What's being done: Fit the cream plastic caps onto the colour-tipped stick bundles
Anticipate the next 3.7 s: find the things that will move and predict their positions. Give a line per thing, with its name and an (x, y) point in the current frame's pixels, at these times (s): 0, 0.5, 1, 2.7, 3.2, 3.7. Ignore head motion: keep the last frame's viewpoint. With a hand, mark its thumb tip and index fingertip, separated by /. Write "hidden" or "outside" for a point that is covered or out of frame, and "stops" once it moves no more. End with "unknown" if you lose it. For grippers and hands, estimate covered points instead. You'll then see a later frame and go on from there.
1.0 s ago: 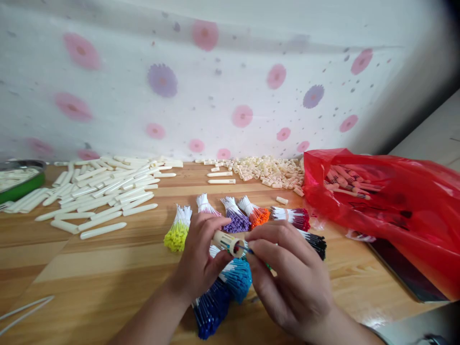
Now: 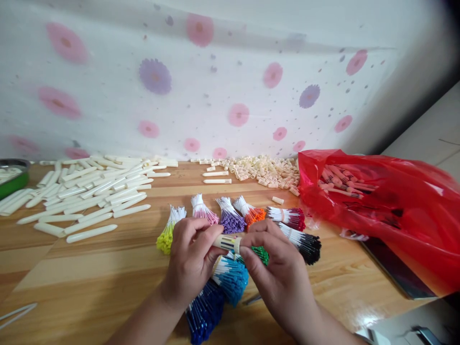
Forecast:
cream multi-colour pen: (224, 242) (217, 238) (202, 231) hidden (203, 217) (117, 259)
left hand: (224, 247)/(224, 228) (214, 243)/(223, 235) (214, 229)/(214, 235) unknown
right hand: (244, 248)/(239, 253) (296, 231)/(289, 223) (270, 195)/(270, 194) (291, 211)/(293, 216) (279, 201)/(276, 194) (269, 326)/(258, 313)

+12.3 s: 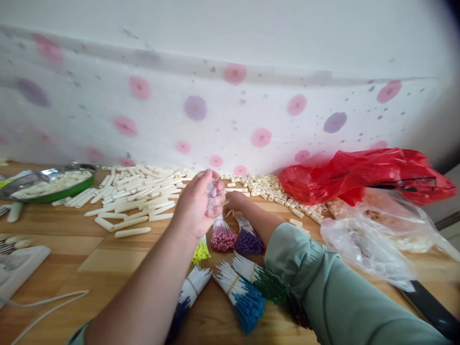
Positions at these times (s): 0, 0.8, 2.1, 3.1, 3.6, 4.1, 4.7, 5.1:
handful of small clear plastic parts: (212, 196) (206, 237) (208, 240) (218, 255) (227, 254) stops
cream plastic stem with round cap: hidden hidden (216, 211) (232, 234) (242, 247) stops
left hand: (213, 170)/(215, 178) (204, 219)/(204, 224) (215, 220)/(217, 222) (229, 233)/(226, 239) (241, 256)/(239, 260) (238, 250)/(235, 259) (240, 255)/(237, 263) (240, 256)/(236, 263)
right hand: (223, 201)/(224, 197) (216, 232)/(211, 213) (215, 216)/(217, 209) (225, 227)/(220, 231) (248, 245)/(248, 245) (247, 241)/(251, 248) (254, 248)/(251, 252) (254, 249)/(250, 247)

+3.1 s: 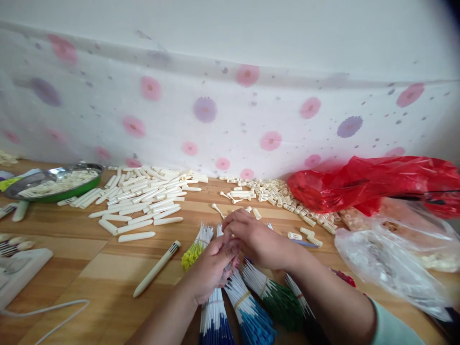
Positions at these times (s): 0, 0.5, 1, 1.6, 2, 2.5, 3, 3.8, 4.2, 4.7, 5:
handful of small clear plastic parts: (229, 268) (238, 268) (236, 264) (238, 267) (237, 267) (243, 273) (241, 268) stops
cream plastic stem with round cap: (244, 245) (255, 261) (254, 261) (259, 266) (259, 264) (264, 271) (258, 263) stops
left hand: (240, 244)/(236, 250) (254, 271)/(251, 275) (250, 263)/(246, 273) (253, 270)/(249, 278) (254, 271)/(248, 278) (257, 276)/(256, 281) (257, 268)/(252, 275) (255, 271)/(252, 275) stops
right hand: (237, 238)/(231, 242) (264, 260)/(263, 260) (262, 255)/(265, 263) (272, 265)/(268, 269) (272, 266)/(266, 263) (277, 270)/(274, 273) (265, 254)/(271, 264) (275, 261)/(265, 262) (270, 263)/(264, 266) stops

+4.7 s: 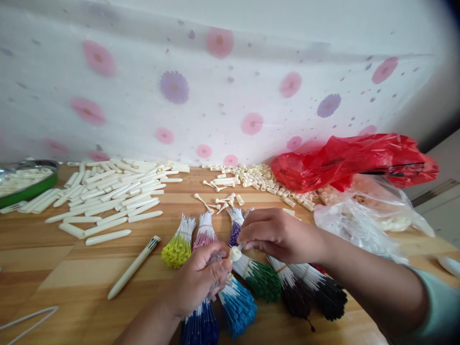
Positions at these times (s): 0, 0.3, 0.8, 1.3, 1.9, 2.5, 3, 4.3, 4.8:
right hand: (247, 250)/(241, 252) (245, 249)/(242, 255) (244, 250)/(247, 256) (238, 248)/(242, 251) (234, 246)/(242, 250) (241, 253)/(251, 260) (242, 253)/(249, 259) (240, 247)/(245, 253) (242, 252)/(246, 257)

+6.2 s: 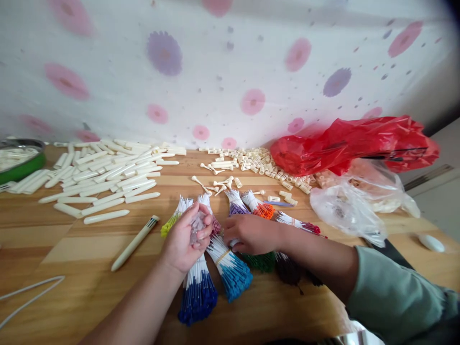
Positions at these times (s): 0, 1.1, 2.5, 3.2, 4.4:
handful of small clear plastic parts: (197, 227) (190, 225) (194, 223) (205, 230) (216, 255)
left hand: (201, 204)/(206, 212) (189, 206)/(197, 207) (192, 203)/(201, 210) (211, 208)/(210, 219) (227, 238)/(224, 249)

